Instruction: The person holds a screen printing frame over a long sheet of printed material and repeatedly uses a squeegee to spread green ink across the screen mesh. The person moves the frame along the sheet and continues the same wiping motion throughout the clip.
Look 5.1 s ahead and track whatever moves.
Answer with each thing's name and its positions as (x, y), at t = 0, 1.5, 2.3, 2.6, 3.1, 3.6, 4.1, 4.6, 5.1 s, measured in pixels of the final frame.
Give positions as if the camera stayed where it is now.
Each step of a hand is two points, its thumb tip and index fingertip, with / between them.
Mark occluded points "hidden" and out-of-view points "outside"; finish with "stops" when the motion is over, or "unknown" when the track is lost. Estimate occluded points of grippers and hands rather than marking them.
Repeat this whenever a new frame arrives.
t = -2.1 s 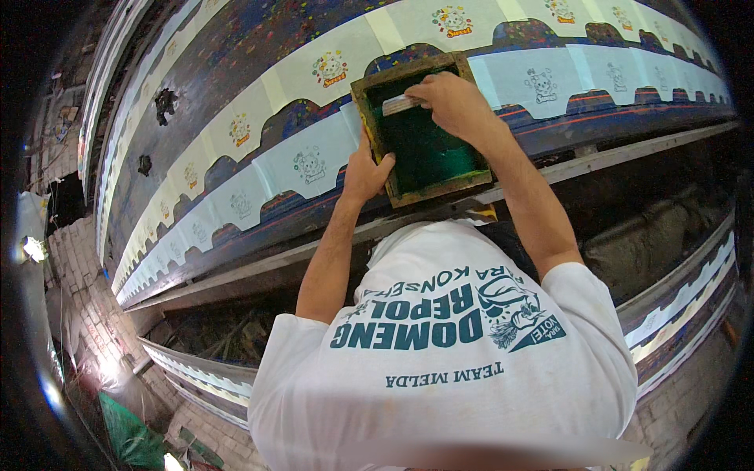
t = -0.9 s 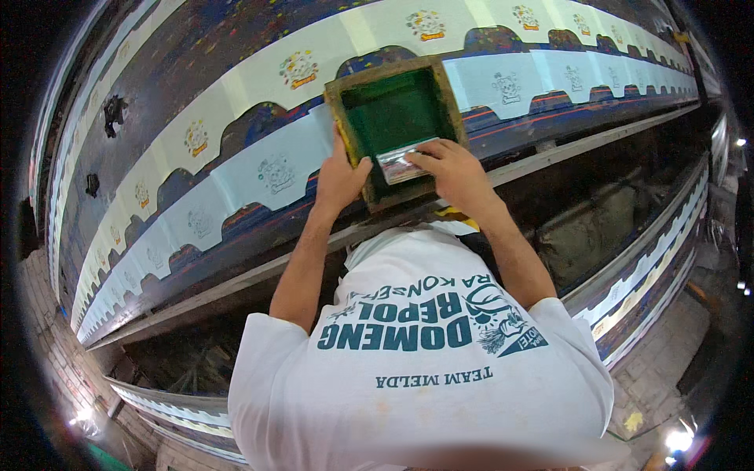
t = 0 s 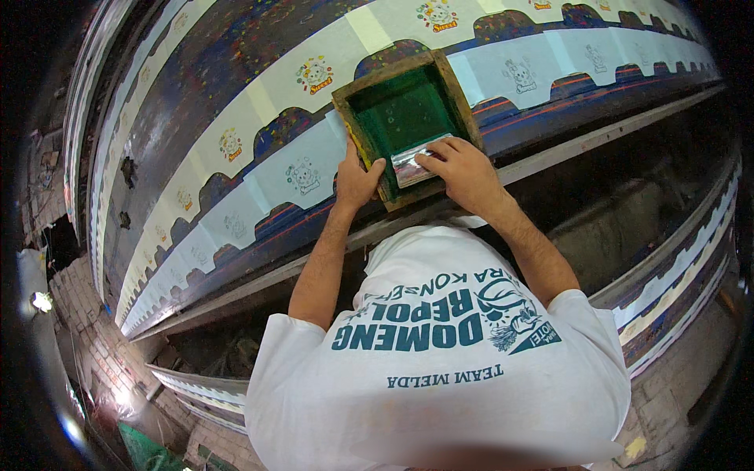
wooden screen printing frame: (408, 127) (415, 129) (441, 115) (500, 91) (500, 91) (502, 91) (512, 91) (512, 91) (562, 73)
metal squeegee: (421, 162) (398, 101) (455, 143) (521, 117) (530, 120) (510, 83) (508, 62) (529, 118) (584, 98)
left hand: (381, 161)/(350, 128) (388, 160)/(352, 125) (414, 149)/(374, 108) (478, 121)/(438, 80) (477, 118)/(442, 80) (480, 117)/(444, 82) (489, 115)/(447, 80) (487, 116)/(446, 82) (546, 95)/(508, 56)
right hand: (445, 174)/(423, 158) (423, 104)/(403, 96) (484, 151)/(460, 135) (545, 130)/(526, 110) (548, 129)/(531, 113) (533, 91)/(511, 75) (533, 70)/(513, 58) (553, 128)/(533, 110) (601, 111)/(588, 92)

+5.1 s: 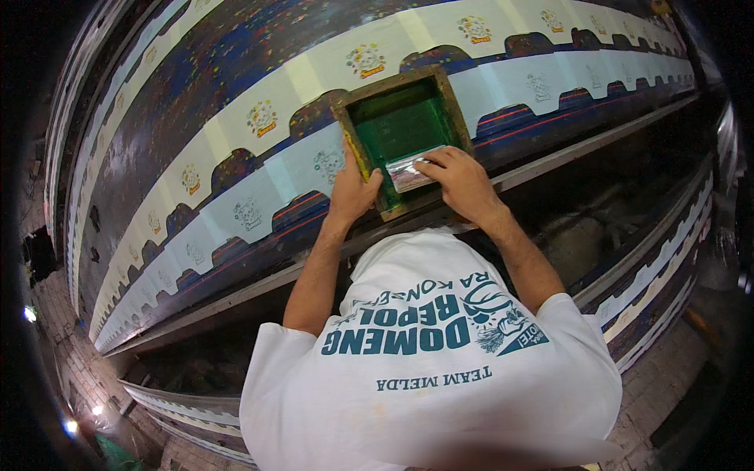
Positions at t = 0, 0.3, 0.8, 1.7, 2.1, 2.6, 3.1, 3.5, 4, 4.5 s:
wooden screen printing frame: (404, 140) (434, 130) (430, 132) (443, 130) (447, 129) (443, 130) (519, 101) (517, 100) (518, 101) (526, 100)
metal squeegee: (416, 171) (450, 159) (455, 165) (445, 130) (449, 132) (454, 150) (539, 120) (540, 121) (524, 74) (539, 110)
left hand: (377, 172)/(339, 137) (409, 158)/(374, 122) (404, 161)/(373, 128) (416, 156)/(380, 120) (421, 157)/(384, 121) (419, 158)/(382, 123) (500, 125)/(467, 87) (498, 123)/(475, 88) (501, 121)/(474, 85) (507, 122)/(476, 85)
right hand: (443, 181)/(419, 164) (476, 170)/(454, 153) (476, 166)/(453, 155) (475, 129)/(449, 120) (480, 135)/(452, 123) (484, 158)/(460, 142) (556, 130)/(542, 115) (556, 131)/(541, 116) (542, 79)/(524, 69) (559, 112)/(541, 101)

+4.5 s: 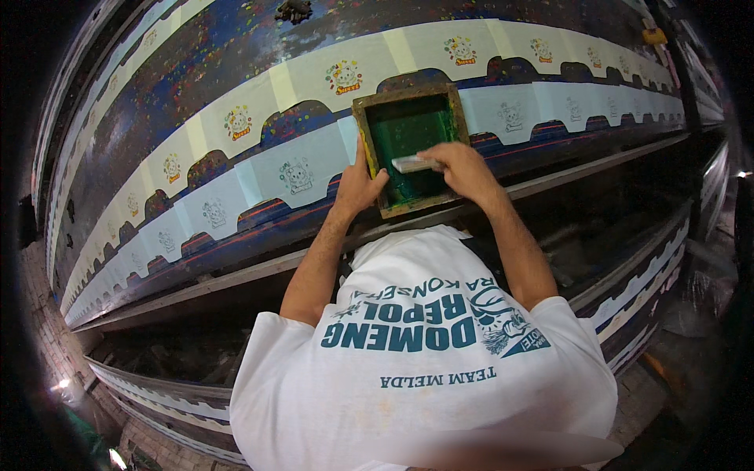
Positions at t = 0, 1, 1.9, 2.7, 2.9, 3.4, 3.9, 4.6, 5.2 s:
wooden screen printing frame: (412, 148) (429, 143) (490, 129) (495, 127) (500, 127) (502, 128) stops
metal squeegee: (417, 162) (442, 171) (512, 155) (494, 133) (508, 156) (503, 94) (512, 149) (504, 119) (525, 149)
left hand: (383, 173)/(354, 134) (401, 169)/(371, 129) (467, 148)/(445, 109) (467, 131)/(444, 109) (472, 129)/(449, 104) (473, 131)/(447, 110) (476, 132)/(450, 113) (477, 134)/(452, 112) (487, 146)/(459, 108)
right hand: (444, 164)/(421, 152) (469, 181)/(449, 165) (526, 162)/(511, 148) (510, 130)/(495, 127) (521, 154)/(507, 151) (526, 100)/(507, 89) (531, 160)/(517, 146) (528, 123)/(509, 113) (543, 155)/(528, 143)

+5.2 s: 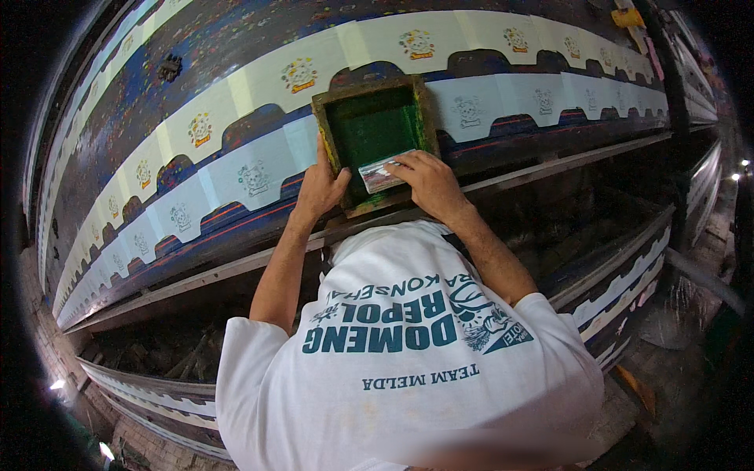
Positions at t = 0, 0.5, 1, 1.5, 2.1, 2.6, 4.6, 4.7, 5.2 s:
wooden screen printing frame: (376, 144) (451, 126) (450, 126) (454, 127) (461, 126) (463, 127) (519, 113) (521, 113) (527, 113)
metal squeegee: (386, 172) (471, 151) (464, 157) (453, 98) (463, 108) (473, 151) (534, 97) (540, 114) (531, 86)
left hand: (346, 171)/(316, 134) (423, 149)/(394, 112) (422, 141)/(393, 111) (425, 141)/(399, 111) (433, 143)/(404, 108) (435, 145)/(407, 109) (504, 131)/(481, 99) (506, 130)/(482, 97) (511, 128)/(488, 91)
right hand: (414, 177)/(390, 165) (489, 157)/(473, 144) (479, 163)/(464, 151) (476, 100)/(456, 92) (491, 115)/(468, 105) (497, 158)/(477, 144) (546, 103)/(534, 92) (552, 121)/(541, 111) (547, 90)/(533, 81)

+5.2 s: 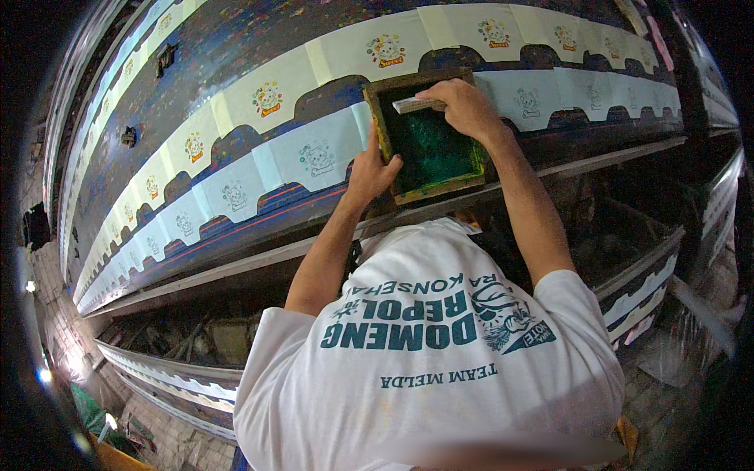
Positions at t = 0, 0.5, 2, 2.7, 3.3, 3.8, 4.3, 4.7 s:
wooden screen printing frame: (424, 135) (430, 135) (506, 117) (513, 115) (517, 116) (516, 115) (549, 109) (571, 107)
metal squeegee: (417, 104) (439, 158) (531, 142) (523, 109) (517, 86) (531, 139) (572, 131) (595, 129)
left hand: (398, 159)/(369, 119) (402, 158)/(370, 119) (482, 137)/(459, 98) (487, 135)/(463, 95) (493, 133)/(464, 93) (492, 134)/(462, 96) (531, 126)/(504, 88) (557, 123)/(535, 88)
right hand: (442, 103)/(419, 96) (467, 162)/(441, 152) (542, 153)/(530, 139) (541, 120)/(525, 105) (538, 90)/(519, 79) (548, 149)/(533, 135) (585, 143)/(575, 128) (605, 140)/(597, 127)

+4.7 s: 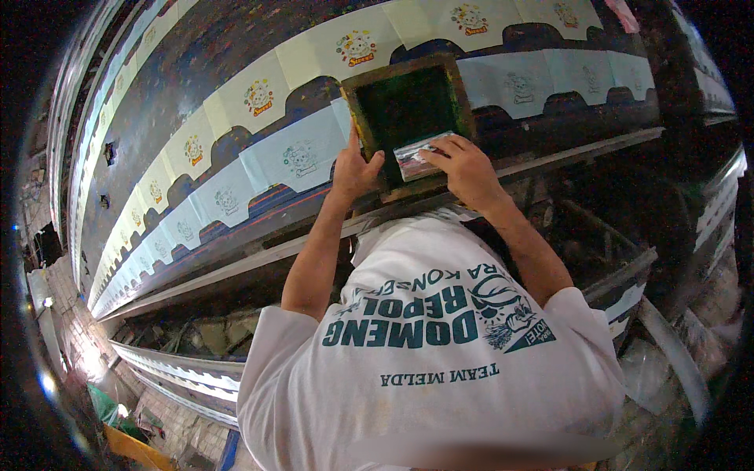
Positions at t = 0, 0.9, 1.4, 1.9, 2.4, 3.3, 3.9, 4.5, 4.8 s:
wooden screen printing frame: (409, 126) (407, 125) (416, 126) (422, 127) (417, 126) (500, 101) (499, 101) (509, 102) (512, 102)
metal squeegee: (423, 157) (392, 98) (419, 147) (424, 123) (430, 155) (526, 128) (507, 80) (522, 121) (511, 70)
left hand: (380, 156)/(350, 119) (379, 155)/(353, 118) (386, 152)/(355, 115) (393, 153)/(360, 116) (387, 155)/(355, 118) (474, 124)/(447, 84) (473, 125)/(447, 86) (482, 123)/(450, 83) (486, 122)/(454, 81)
right hand: (445, 168)/(425, 154) (418, 98)/(395, 88) (448, 152)/(423, 143) (456, 129)/(428, 117) (458, 164)/(434, 148) (543, 142)/(528, 124) (527, 86)/(508, 72) (545, 125)/(524, 115) (536, 76)/(514, 63)

